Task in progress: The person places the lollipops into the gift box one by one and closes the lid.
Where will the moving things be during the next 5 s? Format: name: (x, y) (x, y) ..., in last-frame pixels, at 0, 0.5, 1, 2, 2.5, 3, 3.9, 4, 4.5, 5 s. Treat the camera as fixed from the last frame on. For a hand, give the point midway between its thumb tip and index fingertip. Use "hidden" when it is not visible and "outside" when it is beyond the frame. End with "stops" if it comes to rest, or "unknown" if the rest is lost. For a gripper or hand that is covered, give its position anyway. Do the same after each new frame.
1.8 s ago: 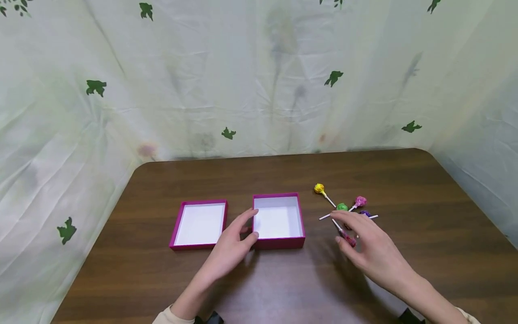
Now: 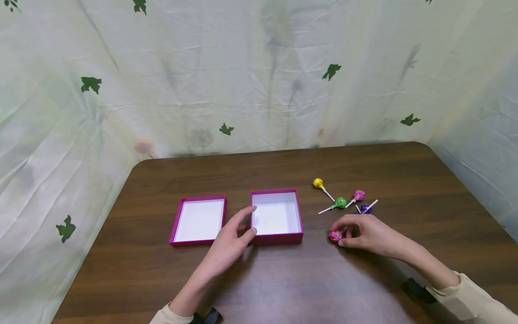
pink lollipop: (335, 236) (334, 233) (331, 231) (308, 213) (291, 211) (277, 204) (259, 206) (259, 206) (257, 209) (256, 210)
right hand: (328, 238) (326, 235) (323, 233) (299, 217) (282, 213) (268, 206) (252, 207) stops

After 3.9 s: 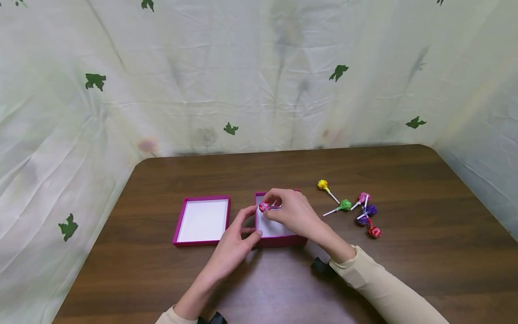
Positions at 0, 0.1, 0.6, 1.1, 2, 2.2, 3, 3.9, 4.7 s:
right hand: (257, 208) (257, 208) (254, 209) (255, 210) (263, 201) (272, 199) (310, 188) (315, 186) (308, 191)

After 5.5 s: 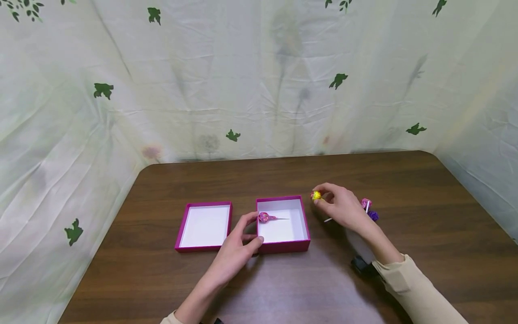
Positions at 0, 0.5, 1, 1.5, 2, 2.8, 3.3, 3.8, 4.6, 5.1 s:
yellow lollipop: (316, 195) (313, 192) (299, 197) (279, 206) (265, 215) (264, 222) stops
right hand: (306, 198) (305, 194) (291, 199) (272, 208) (258, 217) (257, 223) (260, 221) (259, 218) (288, 198) (314, 198)

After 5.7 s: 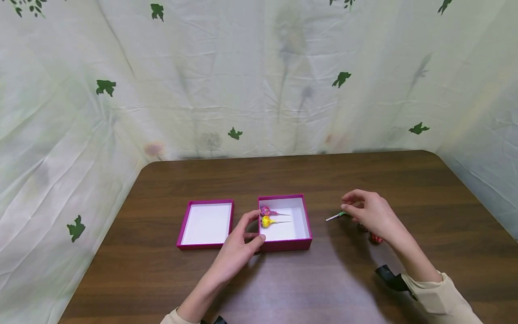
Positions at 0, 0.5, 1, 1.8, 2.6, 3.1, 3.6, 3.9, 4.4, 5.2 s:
green lollipop: (345, 212) (347, 208) (342, 203) (339, 200) (330, 204) (328, 200) (324, 199) (321, 200) (314, 202) (291, 210)
right hand: (334, 204) (335, 205) (329, 203) (328, 201) (321, 206) (318, 202) (315, 200) (313, 201) (305, 204) (283, 212)

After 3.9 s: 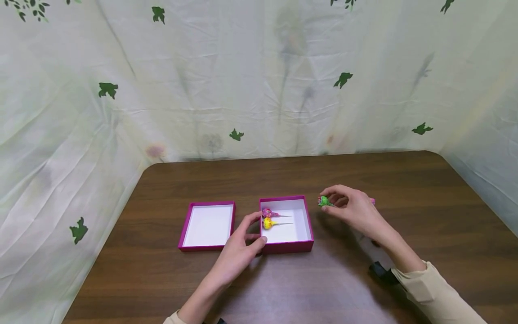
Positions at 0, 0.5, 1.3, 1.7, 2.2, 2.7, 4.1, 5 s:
green lollipop: (323, 202) (315, 204) (293, 211) (278, 219) (269, 222) (269, 230) stops
right hand: (314, 203) (306, 206) (284, 213) (270, 222) (264, 225) (261, 231) (263, 229) (274, 218)

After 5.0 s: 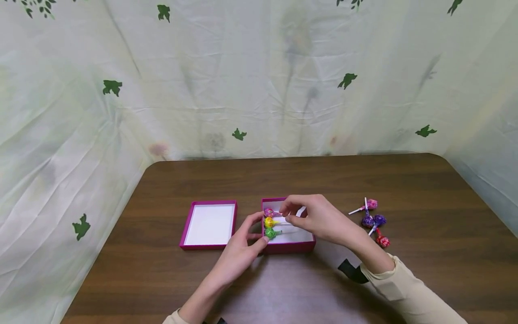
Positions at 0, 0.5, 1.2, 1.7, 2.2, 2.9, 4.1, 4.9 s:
red lollipop: (384, 242) (384, 242) (384, 242) (384, 242) (384, 244) (368, 245) (346, 225) (311, 218)
right hand: (277, 218) (302, 219) (348, 225) (371, 239) (370, 243) (357, 245) (336, 227) (302, 222)

